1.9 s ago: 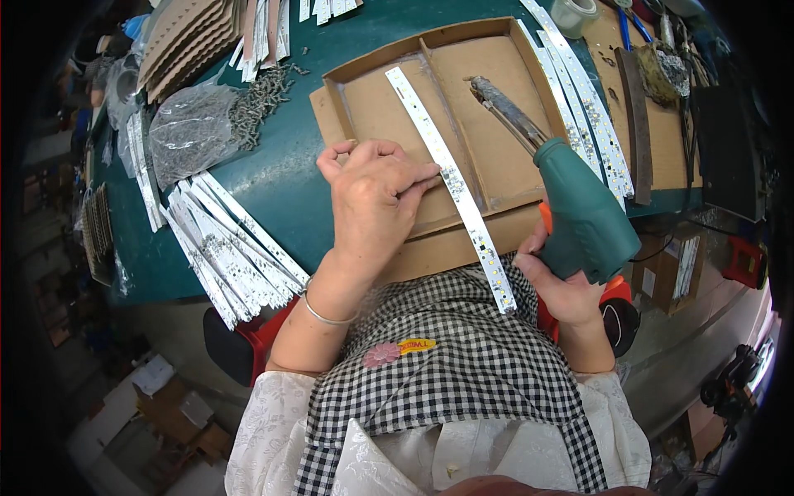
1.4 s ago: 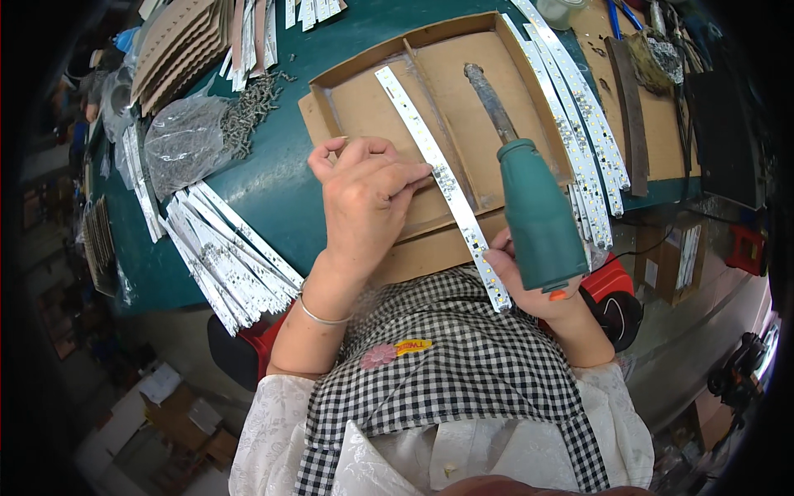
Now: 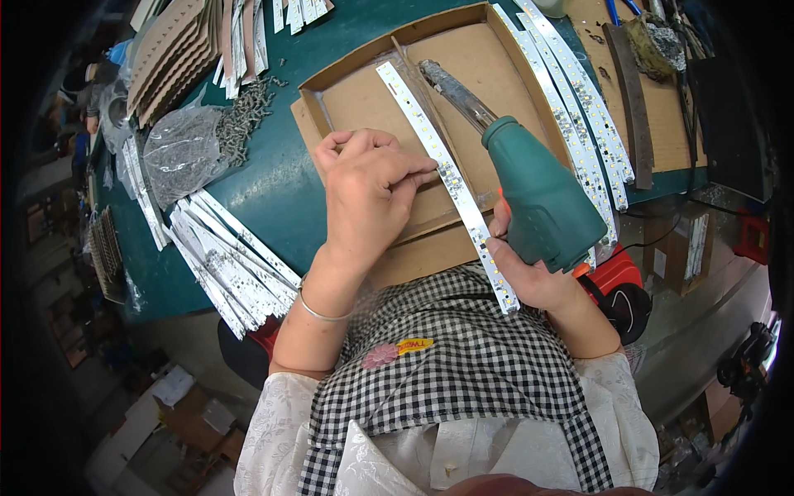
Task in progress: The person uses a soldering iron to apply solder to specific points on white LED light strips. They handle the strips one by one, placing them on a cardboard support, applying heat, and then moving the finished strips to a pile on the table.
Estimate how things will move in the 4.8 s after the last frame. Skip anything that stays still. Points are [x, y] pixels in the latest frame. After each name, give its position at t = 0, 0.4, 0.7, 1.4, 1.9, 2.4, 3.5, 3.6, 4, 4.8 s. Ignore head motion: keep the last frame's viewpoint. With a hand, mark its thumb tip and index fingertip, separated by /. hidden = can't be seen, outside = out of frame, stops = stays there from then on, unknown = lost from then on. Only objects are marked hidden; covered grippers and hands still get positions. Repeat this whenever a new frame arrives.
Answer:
green soldering gun: [527, 174] [526, 171] [522, 170] [530, 166] [539, 181] [600, 224] [591, 215] [591, 216] [594, 216] [657, 240]
left hand: [420, 174]/[427, 166] [420, 174]/[427, 167] [416, 174]/[427, 170] [421, 176]/[429, 164] [423, 172]/[424, 166] [424, 176]/[426, 170] [423, 175]/[423, 174] [423, 175]/[423, 174] [424, 175]/[423, 175] [409, 201]/[416, 172]
right hand: [492, 244]/[495, 209] [492, 243]/[497, 200] [486, 244]/[496, 209] [490, 243]/[500, 181] [504, 249]/[508, 198] [569, 300]/[588, 227] [564, 294]/[580, 230] [564, 294]/[581, 230] [565, 295]/[582, 234] [604, 323]/[625, 245]

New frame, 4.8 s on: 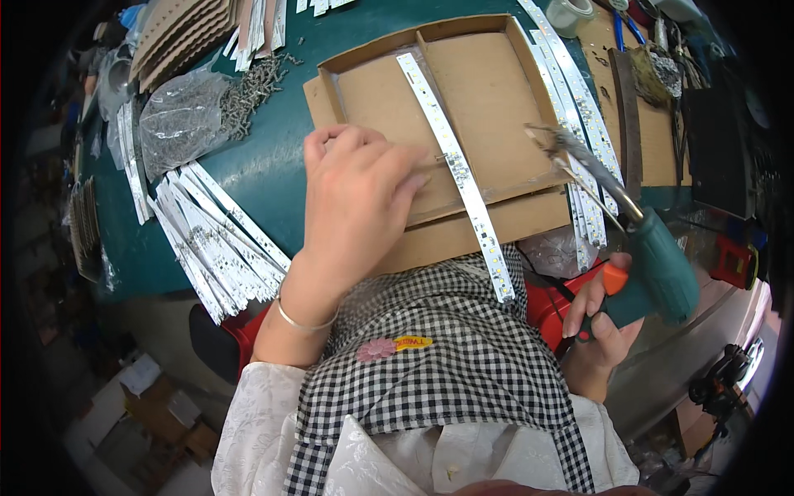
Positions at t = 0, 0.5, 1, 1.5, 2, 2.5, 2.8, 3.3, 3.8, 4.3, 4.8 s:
green soldering gun: [649, 242] [661, 234] [649, 186] [642, 177] [657, 187] [622, 233] [511, 242] [533, 192] [564, 217] [516, 184] [511, 169]
white LED strip: [460, 170] [452, 179] [216, 236] [223, 234] hidden hidden hidden hidden hidden hidden hidden
white LED strip: hidden hidden hidden hidden [570, 116] [473, 141] [388, 163] [414, 172] [424, 176] stops
small grey electronic component: hidden hidden hidden hidden hidden hidden hidden [325, 155] [409, 238] [461, 251] [459, 236]
left hand: [417, 188]/[430, 159] [475, 276]/[499, 254] [260, 288]/[271, 273] [242, 282]/[253, 267] [273, 121]/[274, 106] [305, 63]/[297, 61] [304, 60]/[299, 58] [312, 164]/[316, 153] [415, 258]/[401, 241] [452, 263]/[451, 259] [451, 250]/[449, 244]
right hand: [599, 317]/[617, 247] [604, 245]/[636, 238] [606, 215]/[625, 200] [606, 205]/[624, 202] [612, 212]/[643, 196] [569, 249]/[597, 233] [490, 267]/[530, 237] [486, 251]/[514, 215] [503, 255]/[510, 244] [469, 251]/[472, 225] [468, 233]/[469, 215]

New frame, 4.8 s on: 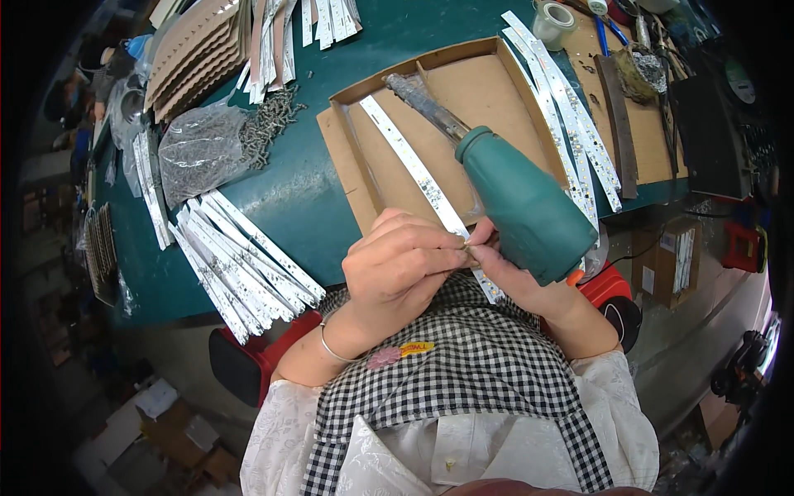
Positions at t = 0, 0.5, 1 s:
green soldering gun: [509, 184] [517, 176] [532, 181]
small grey electronic component: [466, 248] [453, 228] [420, 185]
left hand: [461, 261]/[457, 256] [436, 232]/[438, 227] [411, 194]/[409, 183]
right hand: [475, 245]/[474, 229] [483, 237]/[482, 216] [500, 242]/[508, 200]

